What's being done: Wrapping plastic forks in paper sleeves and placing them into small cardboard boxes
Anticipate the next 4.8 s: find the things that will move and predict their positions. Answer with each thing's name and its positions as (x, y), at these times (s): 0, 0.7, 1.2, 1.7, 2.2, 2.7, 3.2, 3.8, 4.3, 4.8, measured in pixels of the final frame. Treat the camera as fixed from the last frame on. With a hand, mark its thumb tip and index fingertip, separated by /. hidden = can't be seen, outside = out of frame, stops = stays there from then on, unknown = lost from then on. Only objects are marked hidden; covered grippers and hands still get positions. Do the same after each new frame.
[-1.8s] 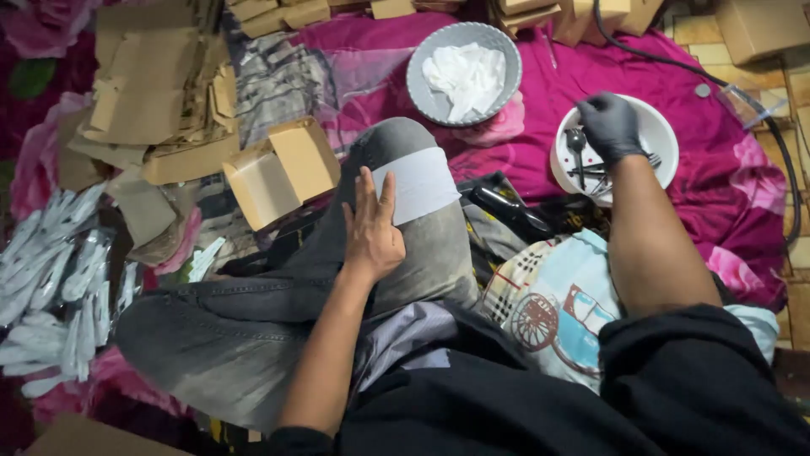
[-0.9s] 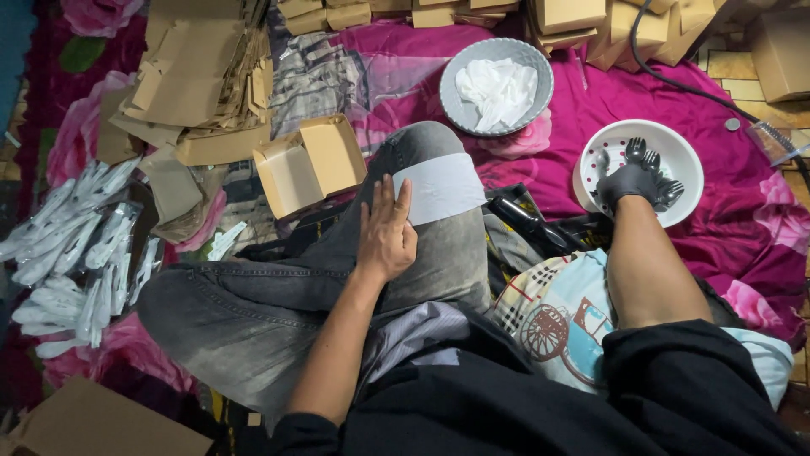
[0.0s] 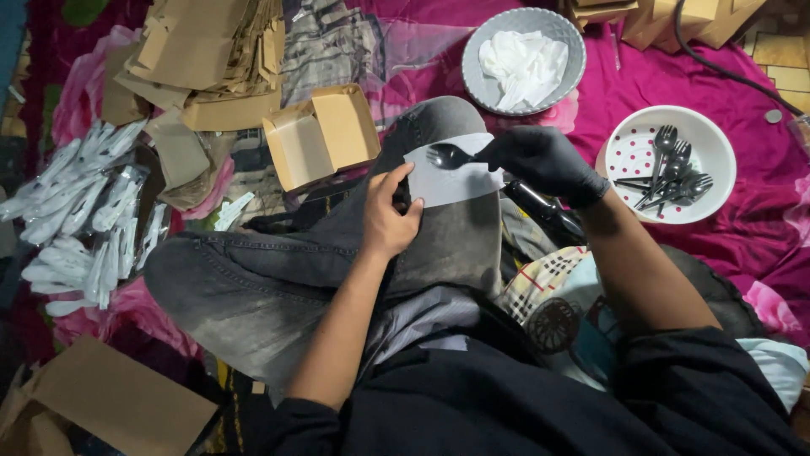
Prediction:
left hand: (417, 203)/(409, 165) (410, 171)/(402, 176) (416, 174)/(410, 180) (410, 171)/(400, 175) (418, 169)/(419, 162) (402, 177)/(403, 165) (420, 175)/(415, 176) (427, 169)/(416, 174) (431, 168)/(417, 174) (423, 167)/(411, 172)
right hand: (489, 166)/(481, 153) (493, 164)/(492, 159) (509, 160)/(503, 155) (503, 163)/(498, 160) (497, 162)/(492, 156) (496, 165)/(490, 157) (495, 165)/(489, 158) (492, 163)/(486, 155) (490, 164)/(483, 157) (519, 128)/(515, 114)

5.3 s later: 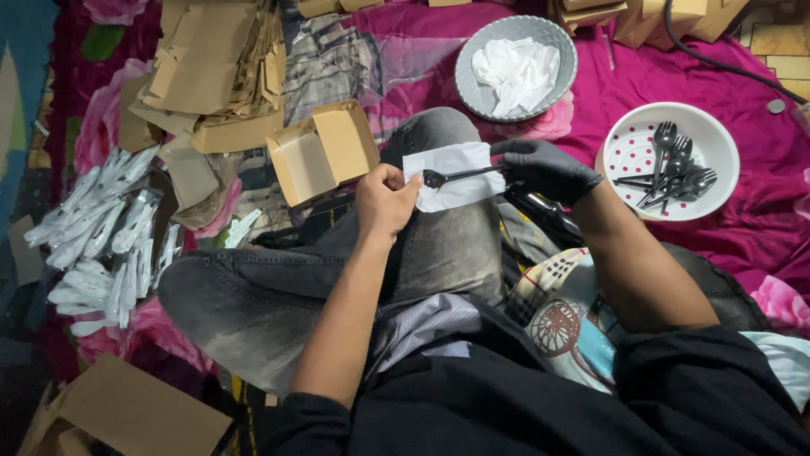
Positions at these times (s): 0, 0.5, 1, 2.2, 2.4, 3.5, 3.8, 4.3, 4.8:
black plastic fork: (461, 175) (462, 172) (458, 169) (257, 121) (219, 112) (229, 112) stops
white paper napkin: (454, 176) (459, 172) (458, 167) (259, 122) (221, 113) (234, 118) stops
left hand: (415, 177)/(404, 183) (415, 176)/(403, 182) (414, 176)/(401, 182) (205, 143)/(197, 148) (177, 136)/(171, 142) (196, 134)/(194, 123) (191, 133)/(193, 122) (169, 128)/(191, 122) (172, 134)/(198, 132)
right hand: (497, 157)/(491, 150) (488, 152)/(487, 151) (497, 154)/(504, 148) (300, 96)/(305, 84) (254, 87)/(256, 73) (256, 84)/(253, 78) (254, 83)/(249, 77) (262, 88)/(255, 82) (248, 60)/(252, 81)

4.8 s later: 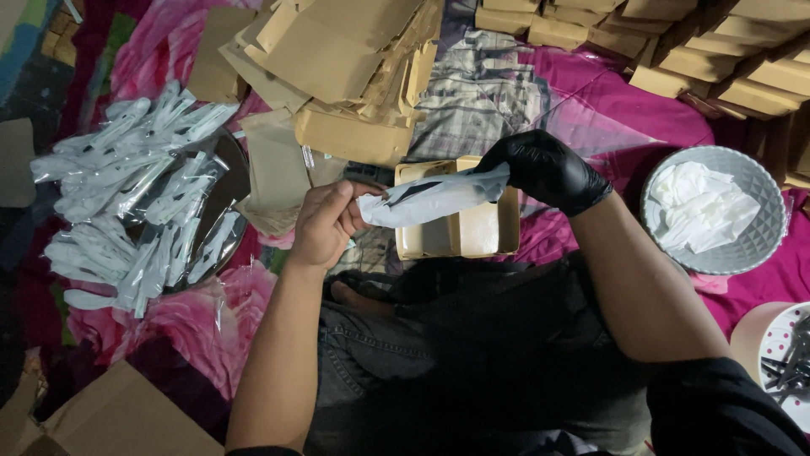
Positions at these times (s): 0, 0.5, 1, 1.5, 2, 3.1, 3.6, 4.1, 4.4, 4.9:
black plastic fork: (430, 195) (430, 186) (428, 177) (425, 170) (422, 170) (420, 170) (417, 173) stops
white paper napkin: (432, 199) (430, 187) (428, 179) (425, 172) (422, 170) (420, 170) (417, 173) (411, 176) stops
left hand: (345, 186)/(373, 190) (390, 218)/(383, 190) (392, 203)/(375, 185) (387, 187)/(382, 179) (377, 182)/(377, 179) (373, 182)/(370, 168) (371, 179)/(370, 168) (374, 185)/(363, 166) (399, 195)/(386, 163) (389, 185)/(389, 177)
right hand: (494, 142)/(476, 160) (551, 189)/(485, 157) (482, 158)/(477, 145) (459, 169)/(465, 153) (457, 161)/(465, 149) (454, 156)/(470, 144) (458, 156)/(458, 135) (464, 167)/(462, 156) stops

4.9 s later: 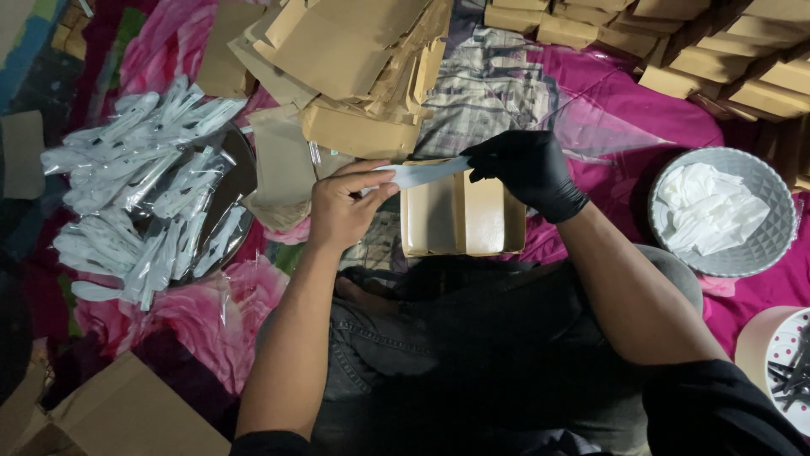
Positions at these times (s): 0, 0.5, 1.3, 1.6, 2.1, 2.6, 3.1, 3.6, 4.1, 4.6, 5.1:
left hand: (395, 181)/(396, 173) (396, 181)/(390, 153) (389, 184)/(386, 167) stops
right hand: (472, 161)/(469, 150) (476, 163)/(471, 157) (480, 169)/(478, 160) (485, 166)/(479, 163) (480, 169)/(476, 158) (477, 156)/(487, 127) (474, 151)/(477, 134) (475, 149)/(472, 137) (473, 153)/(466, 144) (469, 159)/(469, 148) (463, 168)/(463, 155)

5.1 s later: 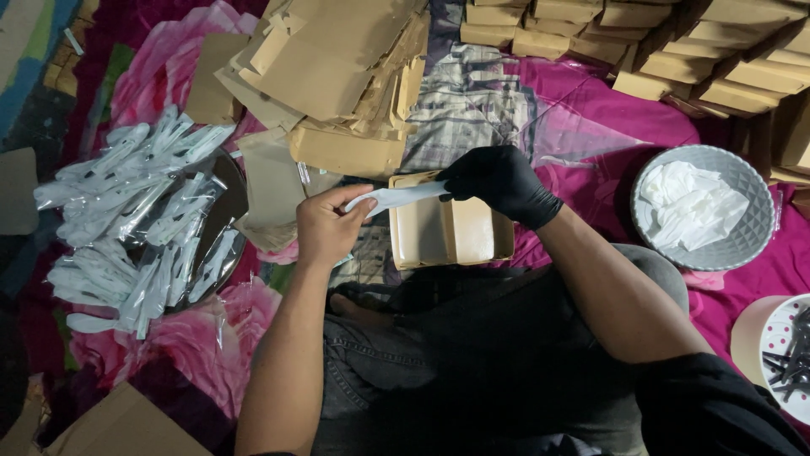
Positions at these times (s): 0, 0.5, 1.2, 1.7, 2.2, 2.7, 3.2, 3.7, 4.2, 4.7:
black plastic fork: (404, 195) (404, 196) (403, 197) (402, 194) (399, 196) (397, 193) (393, 196) (405, 171) (416, 160) (419, 158)
white paper napkin: (401, 195) (402, 196) (401, 197) (399, 194) (397, 196) (394, 194) (391, 196) (401, 171) (413, 160) (416, 158)
left hand: (372, 201)/(370, 186) (372, 201)/(370, 187) (372, 201)/(371, 189) (369, 197)/(369, 178) (376, 198)/(370, 185) (367, 193)/(369, 180) (362, 192)/(369, 179) (363, 283)/(339, 238) (242, 393)/(224, 373) (225, 353)/(224, 344)
right hand: (443, 181)/(443, 168) (448, 181)/(448, 170) (445, 184)/(445, 169) (445, 180)/(448, 171) (444, 185)/(445, 174) (442, 185)/(444, 175) (440, 192)/(444, 182) (454, 180)/(453, 165) (459, 169)/(465, 159) (464, 167)/(472, 159)

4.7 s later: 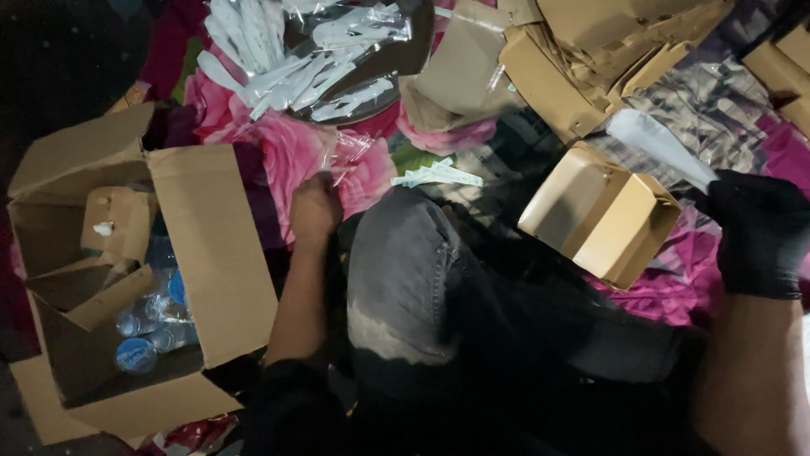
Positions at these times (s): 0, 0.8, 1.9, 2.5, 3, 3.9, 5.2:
black plastic fork: (662, 146) (718, 136) (650, 171) (712, 128) (727, 121) (718, 127) (698, 134)
white paper napkin: (658, 143) (714, 132) (646, 170) (710, 124) (725, 117) (715, 123) (695, 130)
clear plastic sleeve: (342, 157) (520, 28) (696, 177) (666, 216) (651, 195) (609, 57) (601, 72)
left hand: (329, 186)/(331, 178) (473, 23)/(467, 10) (690, 169)/(701, 152) (652, 216)/(661, 209) (655, 189)/(663, 186) (603, 66)/(602, 43) (583, 78)/(587, 63)
right hand: (706, 187)/(720, 186) (764, 187)/(783, 180) (707, 201)/(721, 195) (761, 176)/(775, 178) (767, 174)/(784, 178) (769, 174)/(788, 174) (756, 181)/(776, 179)

